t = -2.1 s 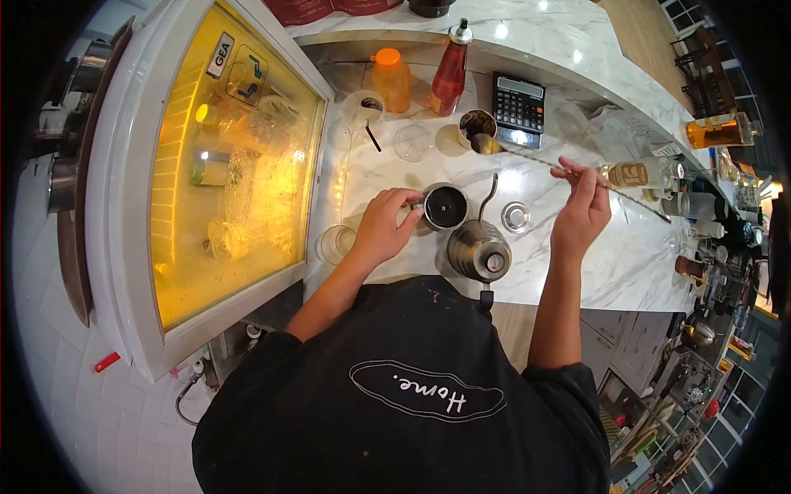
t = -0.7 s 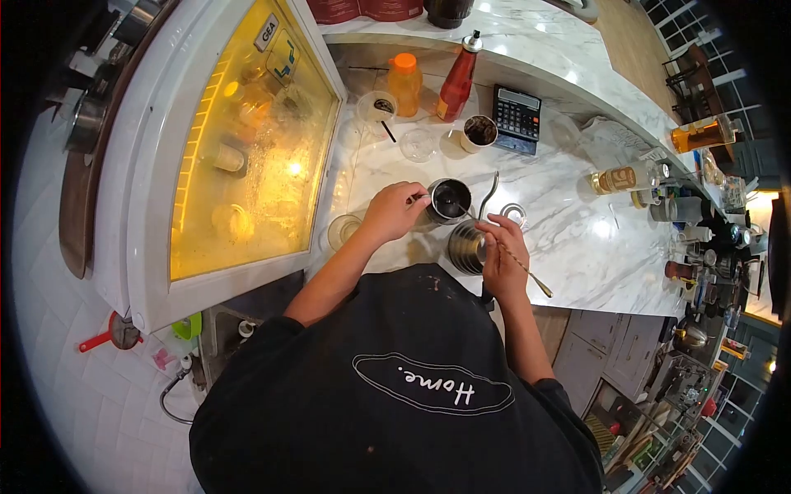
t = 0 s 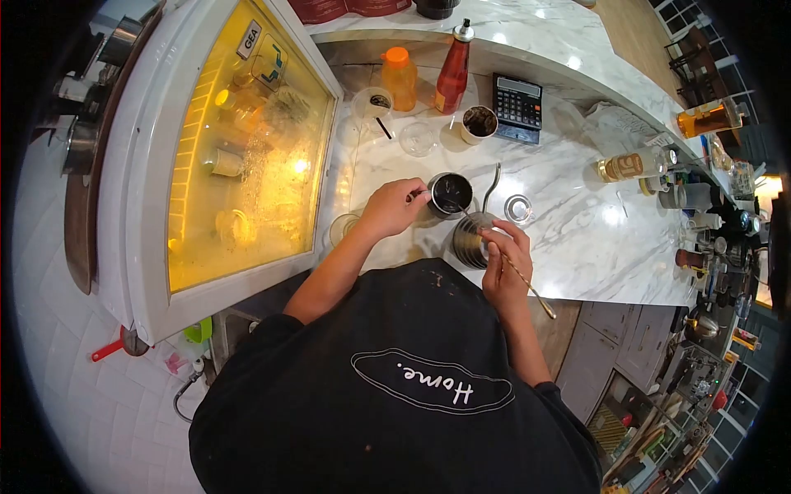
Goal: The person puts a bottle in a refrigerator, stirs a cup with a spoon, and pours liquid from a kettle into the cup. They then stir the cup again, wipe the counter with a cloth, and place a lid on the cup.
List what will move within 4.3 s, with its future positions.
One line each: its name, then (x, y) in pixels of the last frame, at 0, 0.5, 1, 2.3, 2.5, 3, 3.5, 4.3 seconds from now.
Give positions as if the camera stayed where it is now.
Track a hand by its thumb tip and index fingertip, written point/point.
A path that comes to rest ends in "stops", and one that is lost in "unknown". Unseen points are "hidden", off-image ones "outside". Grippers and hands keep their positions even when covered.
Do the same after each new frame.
long twisted metal bar spoon: (502, 253) (504, 244) (502, 241) (501, 235) (494, 238) (500, 240) (503, 232) (499, 243)
right hand: (491, 241)/(486, 232) (490, 231)/(485, 222) (494, 233)/(488, 224) (493, 227)/(491, 218) (484, 230)/(479, 222) (492, 232)/(487, 225) (492, 222)/(486, 216) (490, 232)/(481, 226)

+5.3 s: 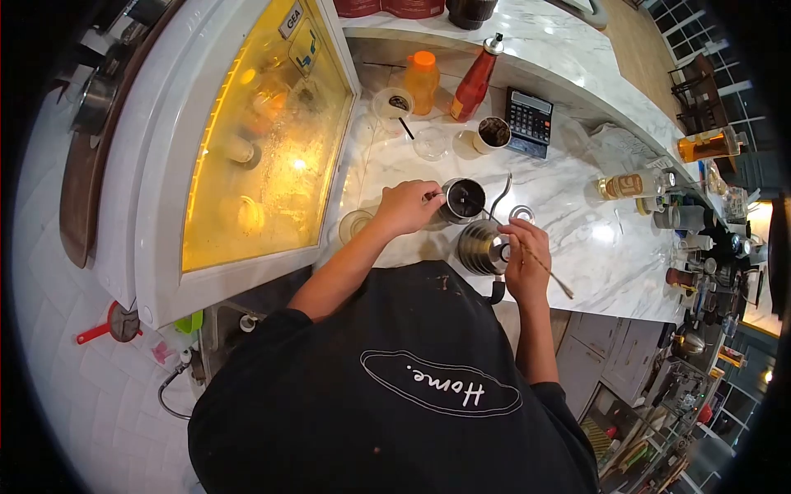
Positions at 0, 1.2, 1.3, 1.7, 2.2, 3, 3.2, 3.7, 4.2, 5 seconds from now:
right hand: (510, 233)/(504, 225) (512, 224)/(506, 217) (511, 229)/(504, 222) (505, 227)/(497, 220) (506, 226)/(499, 220) (510, 231)/(505, 222) (520, 238)/(512, 232) (514, 232)/(504, 228) (518, 236)/(500, 230) (538, 250)/(521, 238)

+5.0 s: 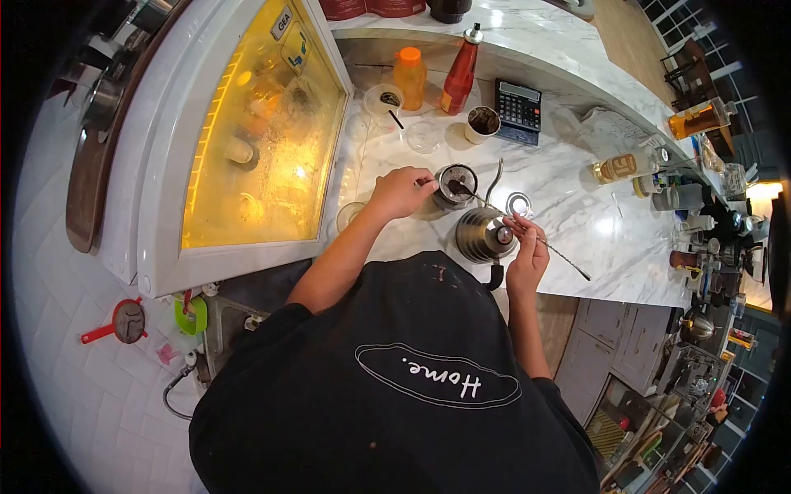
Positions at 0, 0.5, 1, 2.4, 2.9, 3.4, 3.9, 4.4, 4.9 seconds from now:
long twisted metal bar spoon: (520, 228) (521, 221) (528, 218) (539, 142) (537, 132) (547, 137) (516, 215) (493, 228) (486, 237)
right hand: (533, 229)/(515, 218) (536, 224)/(521, 215) (545, 220)/(528, 212) (550, 139)/(533, 138) (536, 127)/(521, 131) (565, 135)/(548, 137) (509, 210)/(502, 205) (485, 222)/(482, 214) (477, 228)/(476, 221)

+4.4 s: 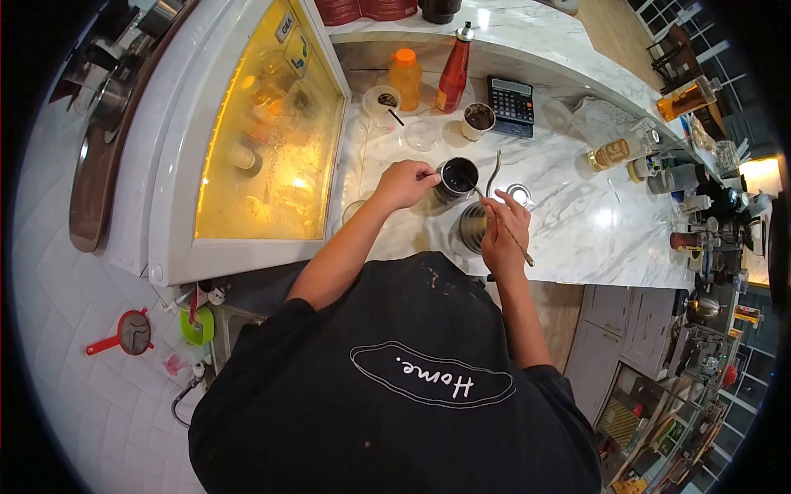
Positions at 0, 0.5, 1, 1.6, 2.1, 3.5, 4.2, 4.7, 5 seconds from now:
long twisted metal bar spoon: (497, 215) (490, 224) (484, 233) (484, 231) (490, 230) (504, 214) (505, 207) stops
right hand: (489, 209)/(485, 202) (482, 215)/(480, 209) (476, 220)/(473, 214) (477, 220)/(473, 215) (480, 220)/(477, 215) (492, 204)/(486, 205) (495, 198)/(489, 200) stops

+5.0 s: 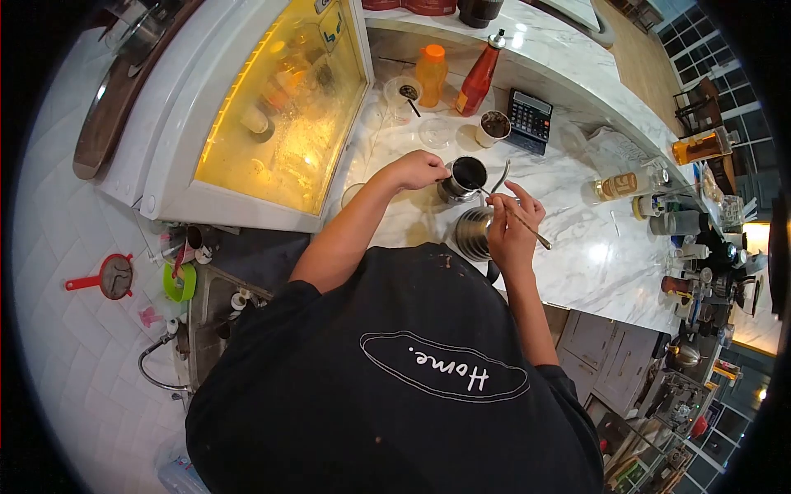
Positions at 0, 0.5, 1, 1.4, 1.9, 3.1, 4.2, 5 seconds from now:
long twisted metal bar spoon: (507, 209) (505, 207) (507, 208) (505, 208) (505, 210) (523, 213) (521, 226) (522, 228)
right hand: (495, 201)/(491, 200) (494, 199)/(488, 198) (496, 199)/(492, 199) (496, 200)/(491, 201) (498, 200)/(491, 201) (513, 203)/(505, 203) (511, 211)/(503, 207) (517, 217)/(508, 213)

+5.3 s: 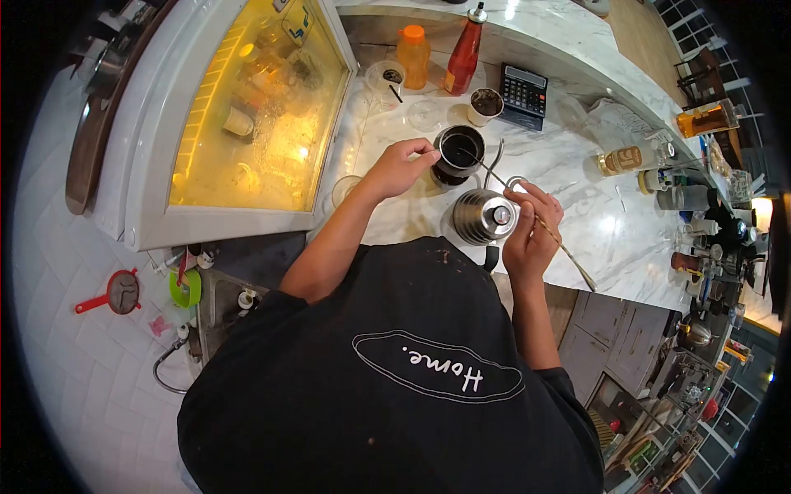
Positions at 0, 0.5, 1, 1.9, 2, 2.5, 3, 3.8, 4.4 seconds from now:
long twisted metal bar spoon: (529, 210) (567, 145) (559, 138) (576, 225) (567, 226) (548, 220) stops
small steel coffee drip filter with handle: (461, 148) (489, 99) stops
left hand: (437, 155)/(432, 162) (469, 106)/(465, 114) (474, 102)/(471, 110) (450, 196)/(442, 177) (446, 209)/(441, 191) (436, 234)/(433, 226) (453, 235)/(447, 227) stops
right hand: (526, 200)/(514, 194) (573, 144)/(562, 134) (560, 126)/(546, 123) (592, 230)/(578, 224) (583, 231)/(569, 225) (562, 226)/(547, 222) (567, 228)/(548, 224) (562, 223)/(549, 217) (560, 227)/(549, 222)

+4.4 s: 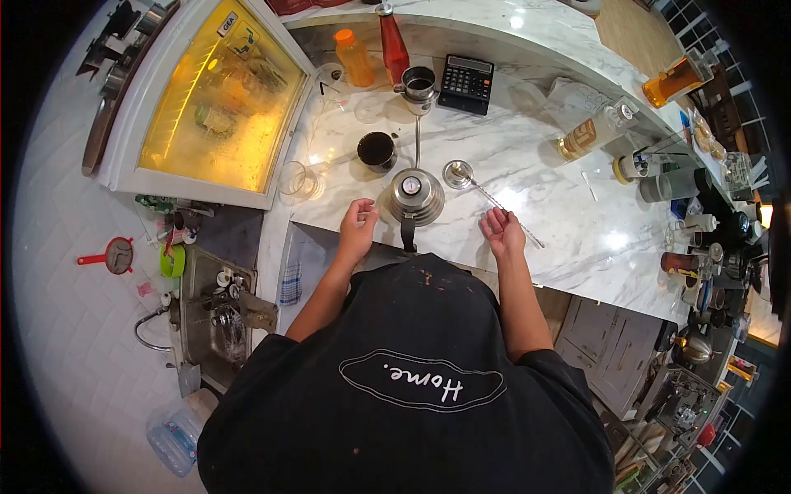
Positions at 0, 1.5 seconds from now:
left hand: (376, 210)/(373, 203) (333, 182)/(331, 172)
right hand: (511, 213)/(499, 209) (365, 166)/(362, 126)

